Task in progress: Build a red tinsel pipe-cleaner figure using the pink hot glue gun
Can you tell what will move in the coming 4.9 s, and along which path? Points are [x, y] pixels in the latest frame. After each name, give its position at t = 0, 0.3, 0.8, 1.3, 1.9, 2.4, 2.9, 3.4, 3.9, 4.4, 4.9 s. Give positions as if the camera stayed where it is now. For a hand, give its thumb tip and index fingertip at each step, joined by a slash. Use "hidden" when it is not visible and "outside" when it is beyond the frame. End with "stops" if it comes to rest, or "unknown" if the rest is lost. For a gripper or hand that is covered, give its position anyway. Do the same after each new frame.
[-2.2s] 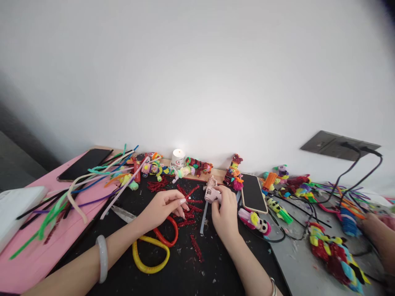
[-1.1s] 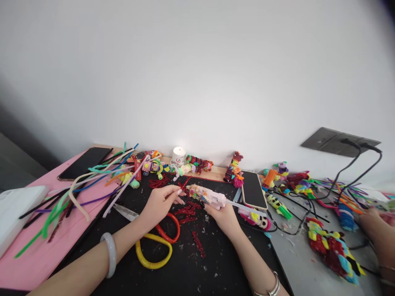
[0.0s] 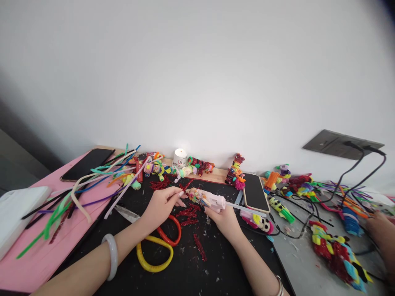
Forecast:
pink hot glue gun: [207, 199] [208, 199] [207, 198] [209, 198] [211, 196] [214, 195] [214, 194] [214, 194] [215, 194] [214, 190] [218, 193]
red tinsel pipe-cleaner figure: [185, 188] [185, 188] [185, 188] [185, 187] [184, 186] [184, 185] [184, 185] [184, 185] [184, 184] [187, 186] [199, 201]
left hand: [182, 193]/[186, 196] [182, 193]/[186, 197] [182, 193]/[186, 197] [181, 192]/[185, 196] [180, 191]/[183, 195] [179, 190]/[183, 193] [179, 190]/[183, 194] [179, 190]/[182, 194] [179, 189]/[181, 193] [181, 191]/[185, 195] [192, 204]/[196, 211]
right hand: [205, 208]/[201, 198] [205, 208]/[201, 199] [205, 208]/[201, 198] [205, 207]/[202, 194] [207, 204]/[204, 191] [209, 203]/[207, 194] [210, 202]/[208, 194] [211, 201]/[209, 195] [211, 201]/[210, 194] [220, 200]/[222, 187] [203, 207]/[199, 209]

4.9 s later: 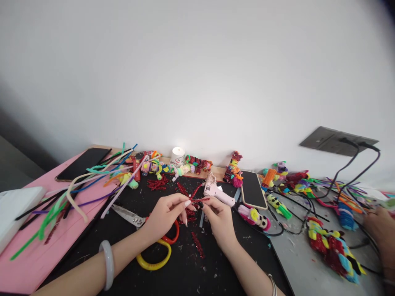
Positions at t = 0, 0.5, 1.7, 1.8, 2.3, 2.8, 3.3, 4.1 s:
red tinsel pipe-cleaner figure: [196, 198] [196, 199] [192, 208] stops
left hand: [189, 202]/[194, 208] [191, 202]/[194, 210] [189, 205]/[185, 216] [190, 205]/[185, 218] stops
right hand: [201, 204]/[197, 206] [202, 203]/[200, 207] [198, 210]/[199, 214] [197, 209]/[199, 215] [196, 211]/[197, 218] stops

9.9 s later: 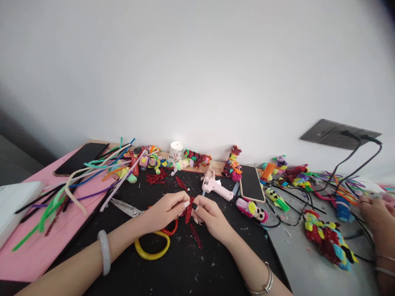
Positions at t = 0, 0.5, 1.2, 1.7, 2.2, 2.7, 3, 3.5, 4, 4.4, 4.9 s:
red tinsel pipe-cleaner figure: [189, 207] [190, 208] [190, 207] [193, 206] [191, 203] [191, 203] [192, 203] [193, 208] [194, 203] stops
right hand: [194, 206]/[196, 215] [192, 206]/[197, 215] [194, 203]/[196, 214] [196, 201]/[196, 212] [194, 202]/[196, 215] [193, 204]/[196, 217] [193, 205]/[196, 217] [197, 201]/[197, 211] [200, 198]/[204, 212] stops

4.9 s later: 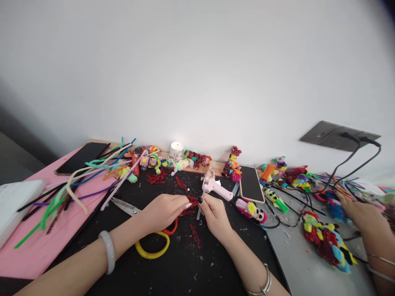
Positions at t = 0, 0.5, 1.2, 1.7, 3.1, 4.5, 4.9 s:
left hand: [188, 205]/[185, 211] [188, 205]/[189, 204] [187, 204]/[189, 204] [188, 205]/[185, 212] [186, 199]/[189, 199] [183, 195]/[189, 192] [185, 199]/[192, 189]
right hand: [200, 199]/[205, 213] [196, 205]/[191, 198] [197, 204]/[192, 195] [198, 201]/[195, 209] [199, 200]/[197, 200] [209, 192]/[205, 187] [204, 197]/[202, 192]

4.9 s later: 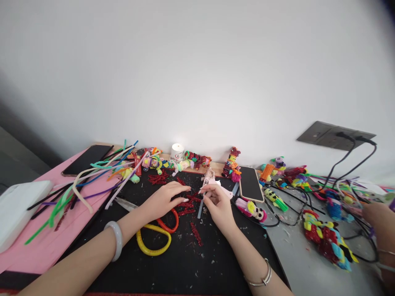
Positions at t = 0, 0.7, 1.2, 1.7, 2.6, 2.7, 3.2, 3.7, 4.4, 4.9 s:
short red tinsel pipe-cleaner piece: [180, 181] [180, 181] [180, 181] [180, 181] [177, 181] [180, 181] [186, 187] [192, 196] [196, 201] [196, 201]
left hand: [186, 198]/[193, 189] [177, 182]/[184, 176] [181, 189]/[188, 186] [175, 183]/[182, 181] [177, 181]/[179, 177] [178, 180]/[177, 176] [182, 184]/[182, 180] [186, 191]/[186, 188] [191, 206]/[193, 199] [191, 202]/[190, 210]
right hand: [204, 196]/[203, 191] [230, 180]/[230, 198] [218, 185]/[218, 190] [212, 188]/[212, 196] [212, 188]/[210, 205] [211, 189]/[205, 197] [206, 195]/[201, 185] [202, 198]/[199, 197] [204, 194]/[201, 202] [205, 194]/[203, 201]

